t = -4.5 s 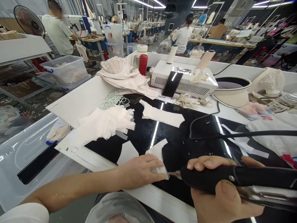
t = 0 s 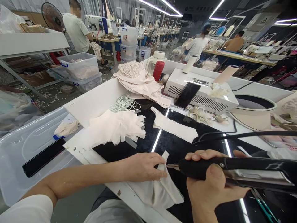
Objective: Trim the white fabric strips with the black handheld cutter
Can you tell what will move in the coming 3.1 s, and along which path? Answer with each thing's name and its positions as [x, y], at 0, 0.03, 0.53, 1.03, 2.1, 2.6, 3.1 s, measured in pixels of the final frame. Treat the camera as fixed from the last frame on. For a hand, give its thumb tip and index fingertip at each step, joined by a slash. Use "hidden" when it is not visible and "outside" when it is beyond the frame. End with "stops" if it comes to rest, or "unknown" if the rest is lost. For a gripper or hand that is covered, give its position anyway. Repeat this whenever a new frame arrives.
black handheld cutter: [234, 172] [234, 172] [244, 167] [290, 177] outside stops
white fabric strip: [155, 188] [155, 188] [156, 187] [157, 191] [152, 189] [146, 184] [158, 200]
left hand: [161, 177]/[167, 175] [162, 177]/[167, 175] [160, 177]/[166, 174] [173, 184]/[173, 180] [170, 186]/[167, 173] [160, 178]/[154, 166] [170, 205]/[165, 186]
right hand: [209, 158]/[239, 152] [208, 157]/[238, 152] [206, 153]/[234, 148] [266, 184]/[251, 160] unknown

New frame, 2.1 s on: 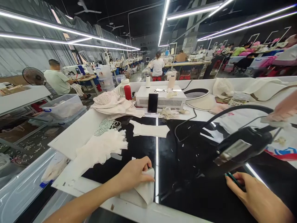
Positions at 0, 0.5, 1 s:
white fabric strip: [141, 191] [137, 190] [145, 196]
left hand: [154, 181]/[150, 171] [147, 179]/[140, 171] [155, 196]/[147, 182]

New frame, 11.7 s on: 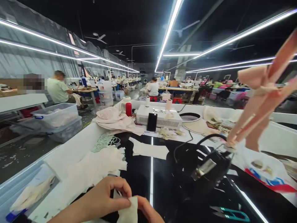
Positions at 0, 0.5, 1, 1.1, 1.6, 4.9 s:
white fabric strip: [129, 212] [136, 178] [149, 146] [147, 149] [147, 149] [149, 151]
left hand: [128, 202]/[129, 203] [126, 164]/[126, 163] [134, 143]/[137, 143] [133, 147]/[136, 148] [131, 150]/[136, 152] [143, 211]/outside

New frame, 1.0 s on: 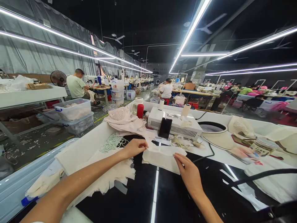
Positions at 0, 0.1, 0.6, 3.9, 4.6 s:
white fabric strip: hidden hidden hidden outside [146, 219]
left hand: [145, 149]/[147, 149] [142, 153]/[146, 154] [140, 155]/[145, 158] outside outside
right hand: [176, 159]/[172, 155] [174, 163]/[169, 160] [180, 172]/[170, 163] outside outside

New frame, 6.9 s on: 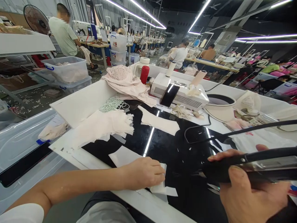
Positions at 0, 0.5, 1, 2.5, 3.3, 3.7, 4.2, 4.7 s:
black handheld cutter: [255, 168] [210, 146] [204, 143] [216, 138] [213, 139] [212, 139] [212, 138] [208, 138]
left hand: [160, 178]/[161, 180] [159, 174]/[159, 176] [160, 174]/[160, 175] [158, 172]/[162, 169] [158, 172]/[161, 169] [158, 170]/[161, 169] [155, 168]/[157, 168] [156, 169]/[158, 168]
right hand: [222, 160]/[257, 145] [199, 148]/[212, 135] [196, 147]/[206, 134] [195, 144]/[203, 133] [190, 144]/[200, 134] [187, 143]/[197, 133] [187, 143]/[197, 133] [184, 144]/[194, 133]

